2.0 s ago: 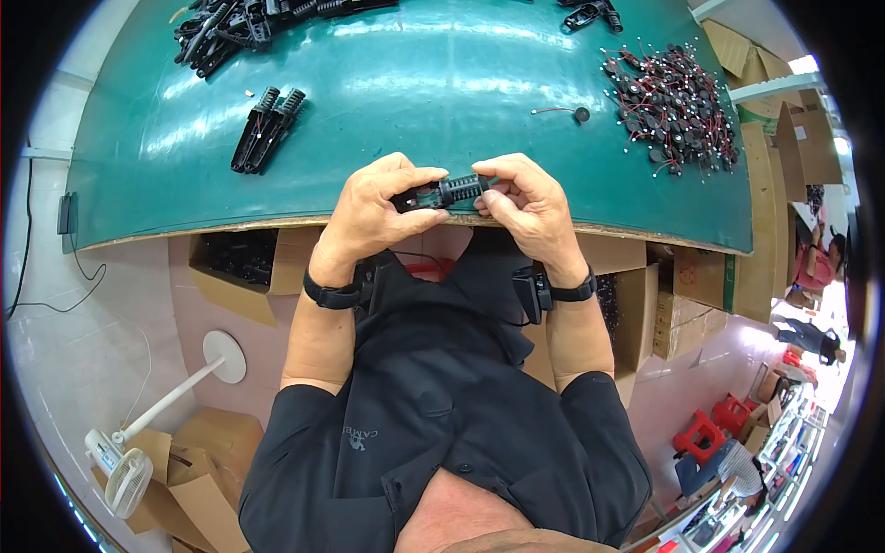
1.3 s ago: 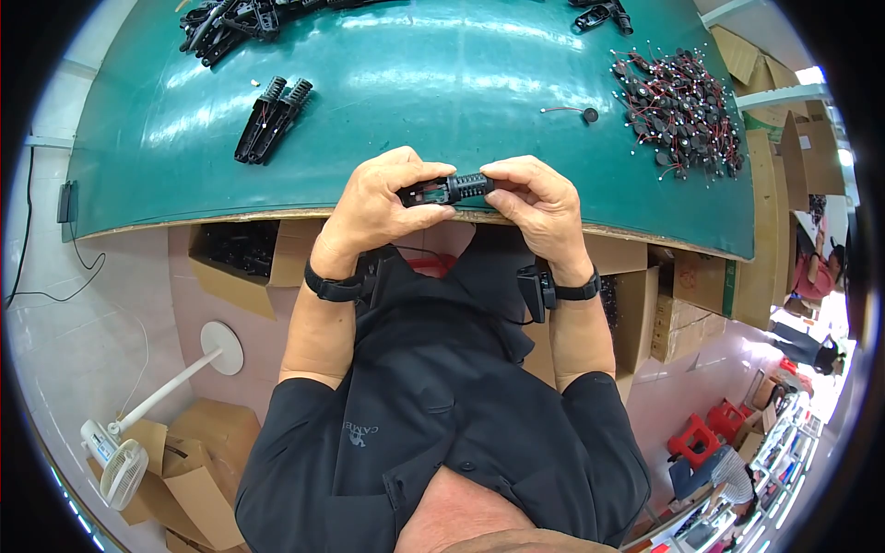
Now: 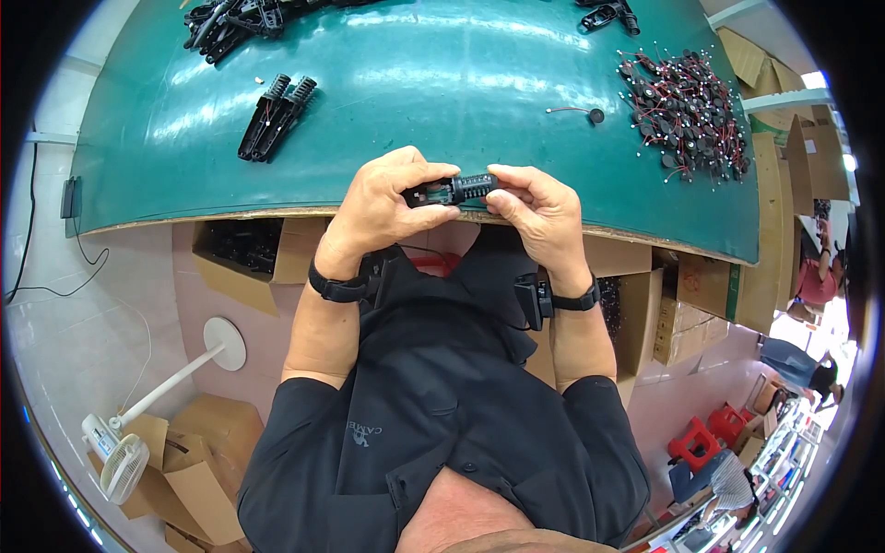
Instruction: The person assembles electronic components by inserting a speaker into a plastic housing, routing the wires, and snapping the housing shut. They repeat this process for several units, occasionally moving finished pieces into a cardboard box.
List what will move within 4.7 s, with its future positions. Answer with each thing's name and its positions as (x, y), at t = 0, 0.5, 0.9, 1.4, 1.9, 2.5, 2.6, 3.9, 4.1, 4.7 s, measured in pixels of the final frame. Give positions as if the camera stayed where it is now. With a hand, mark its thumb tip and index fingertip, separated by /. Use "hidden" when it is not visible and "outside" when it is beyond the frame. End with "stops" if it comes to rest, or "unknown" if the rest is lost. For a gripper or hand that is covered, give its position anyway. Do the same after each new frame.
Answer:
black ribbed plastic housing: (451, 189) (450, 190) (445, 192) (444, 192) (444, 191) (439, 176) (439, 175) (455, 182) stops
small round speaker with red wires: (494, 181) (494, 181) (494, 188) (493, 185) (495, 184) (517, 177) (517, 175) (509, 173) (509, 175) (507, 180)
left hand: (447, 214)/(455, 171) (448, 216)/(454, 170) (444, 215)/(442, 175) (443, 216)/(441, 175) (444, 218)/(441, 174) (428, 184)/(437, 158) (424, 179)/(435, 156) (434, 184)/(449, 165) (435, 184)/(448, 165) (434, 187)/(446, 174)
right hand: (488, 198)/(489, 172) (486, 197)/(489, 168) (491, 199)/(488, 176) (492, 189)/(486, 175) (491, 194)/(488, 171) (514, 186)/(510, 163) (515, 184)/(510, 161) (510, 180)/(501, 160) (509, 182)/(502, 161) (506, 190)/(499, 167)

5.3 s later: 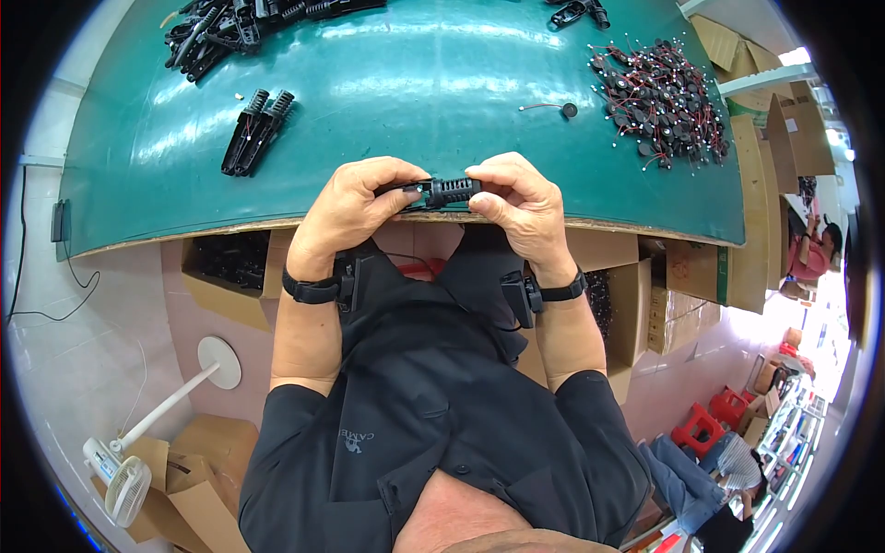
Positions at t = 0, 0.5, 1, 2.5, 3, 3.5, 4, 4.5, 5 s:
black ribbed plastic housing: (433, 192) (432, 188) (432, 190) (426, 188) (417, 183) (412, 188) (410, 184) stops
left hand: (408, 193)/(423, 180) (409, 193)/(422, 179) (411, 194)/(422, 181) (411, 193)/(422, 180) (402, 191)/(412, 174) (401, 196)/(409, 177) (401, 189)/(407, 172) (394, 194)/(405, 173) (397, 202)/(390, 185)
right hand: (470, 201)/(470, 171) (466, 202)/(469, 170) (471, 198)/(472, 170) (434, 213)/(485, 122) (407, 223)/(467, 109) (389, 226)/(442, 111) (411, 201)/(441, 118) (421, 188)/(421, 154) (424, 183)/(426, 156)

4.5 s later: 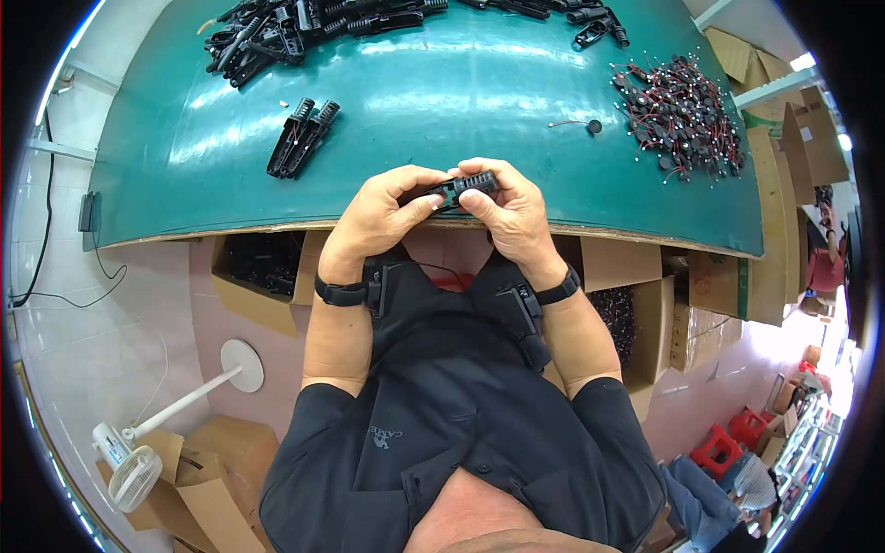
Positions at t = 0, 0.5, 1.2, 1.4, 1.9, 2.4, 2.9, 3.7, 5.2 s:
black ribbed plastic housing: (451, 191) (451, 187) (452, 188) (453, 188) (452, 190) (451, 189) (451, 188) (456, 197) (427, 184)
left hand: (436, 200)/(446, 181) (439, 207)/(434, 190) (451, 208)/(442, 194) (449, 206)/(440, 194) (443, 199)/(434, 195) (442, 199)/(434, 197) (446, 203)/(435, 195) (448, 217)/(436, 207) (417, 198)/(403, 185)
right hand: (462, 194)/(461, 164) (465, 190)/(466, 166) (461, 191)/(468, 167) (463, 193)/(468, 167) (460, 199)/(467, 170) (465, 198)/(471, 165) (469, 197)/(475, 162) (486, 198)/(484, 168) (473, 202)/(477, 161)

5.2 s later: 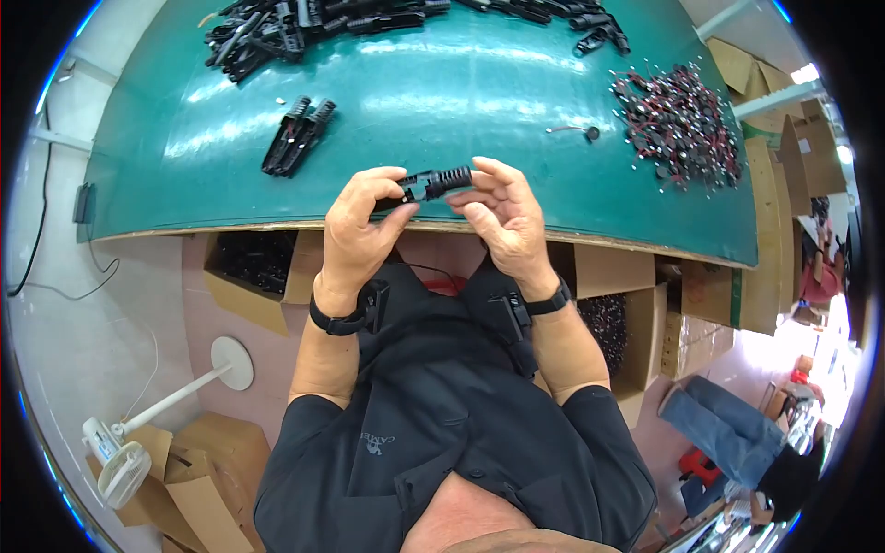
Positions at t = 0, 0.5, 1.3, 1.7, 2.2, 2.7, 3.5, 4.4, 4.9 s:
black ribbed plastic housing: (422, 187) (321, 144) (305, 140) stops
black ribbed plastic housing: (384, 22) (384, 22) (384, 22) (384, 22) (377, 18) (356, 134) (374, 170) (397, 195) (394, 206)
small round speaker with red wires: (592, 133) (592, 133) (592, 133) (592, 133) (592, 133) (592, 133) (590, 130) (526, 176) hidden
left hand: (412, 201)/(398, 188) (316, 162)/(301, 151) (308, 158)/(290, 147) (340, 171)/(324, 156) (367, 175)/(353, 154) (369, 154)/(362, 140) (391, 175)/(379, 145) (412, 213)/(407, 171) (407, 219)/(402, 180)
right hand: (469, 207)/(473, 165) (466, 205)/(464, 174) (612, 138)/(622, 120) (591, 134)/(597, 115) (401, 30)/(402, 12) (389, 161)/(394, 145) (585, 133)/(593, 122) (530, 184)/(517, 155) (496, 243)/(489, 224)

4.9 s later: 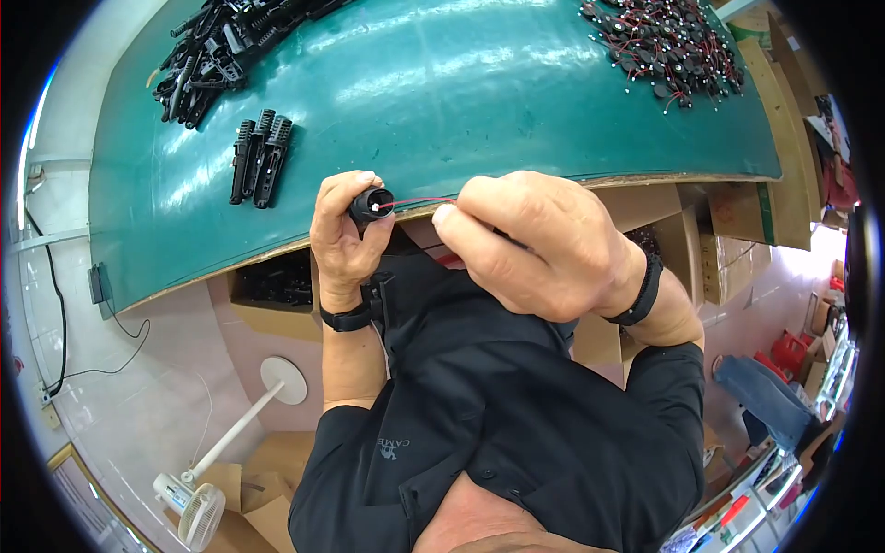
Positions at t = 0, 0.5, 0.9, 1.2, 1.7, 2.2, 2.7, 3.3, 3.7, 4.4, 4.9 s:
black ribbed plastic housing: (369, 206) (376, 206) (381, 206) (387, 205) (392, 194) (400, 190) (405, 189) (409, 189) (405, 184) (394, 184) (401, 191)
small round speaker with red wires: hidden hidden hidden (422, 200) (436, 179) (441, 165) (454, 160) (445, 162) hidden hidden hidden
left hand: (390, 214)/(367, 177) (391, 212)/(374, 176) (390, 213)/(380, 176) (393, 211)/(382, 174) (402, 206)/(385, 169) (406, 211)/(389, 171) (410, 208)/(393, 171) (412, 210)/(396, 171) (413, 204)/(392, 167) (405, 206)/(383, 169) (409, 209)/(392, 176)
right hand: (474, 228)/(452, 213) (462, 243)/(442, 217) (455, 239)/(438, 216) (450, 236)/(432, 214) (451, 189)/(427, 170) (450, 179)/(432, 153) (454, 172)/(448, 150) (447, 171)/(439, 156) (437, 186)/(435, 138) (420, 200)/(433, 134) (390, 218)/(412, 112)

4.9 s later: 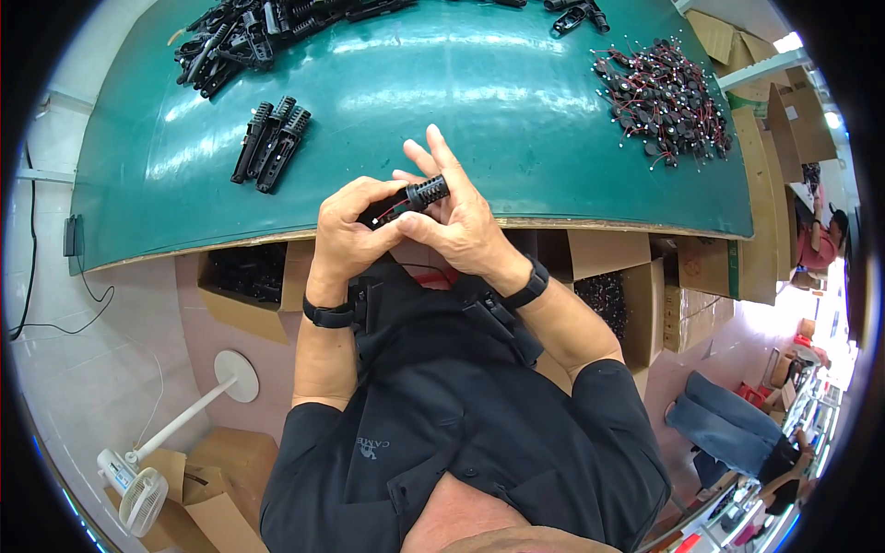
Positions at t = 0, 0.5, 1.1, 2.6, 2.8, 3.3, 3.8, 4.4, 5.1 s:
black ribbed plastic housing: (407, 202) (402, 200) (401, 193) (272, 146) stops
black ribbed plastic housing: (382, 8) (382, 8) (382, 8) (402, 72) (437, 167) (438, 161) (434, 160) (425, 154) (424, 154)
small round speaker with red wires: hidden hidden hidden hidden hidden (625, 124) (619, 131) (606, 106) (585, 114)
left hand: (413, 220)/(404, 187) (408, 219)/(400, 185) (401, 212)/(393, 179) (333, 179)/(313, 143) (431, 186)/(435, 144) (431, 180)/(427, 138) (428, 178)/(423, 138) (428, 171)/(415, 133) (431, 171)/(417, 135)
right hand: (399, 224)/(433, 131) (404, 221)/(433, 130) (406, 214)/(433, 128) (429, 84)/(424, 62) (461, 174)/(451, 145) (623, 131)/(625, 119) (615, 136)/(616, 123) (610, 105)/(600, 99) (587, 119)/(578, 97)

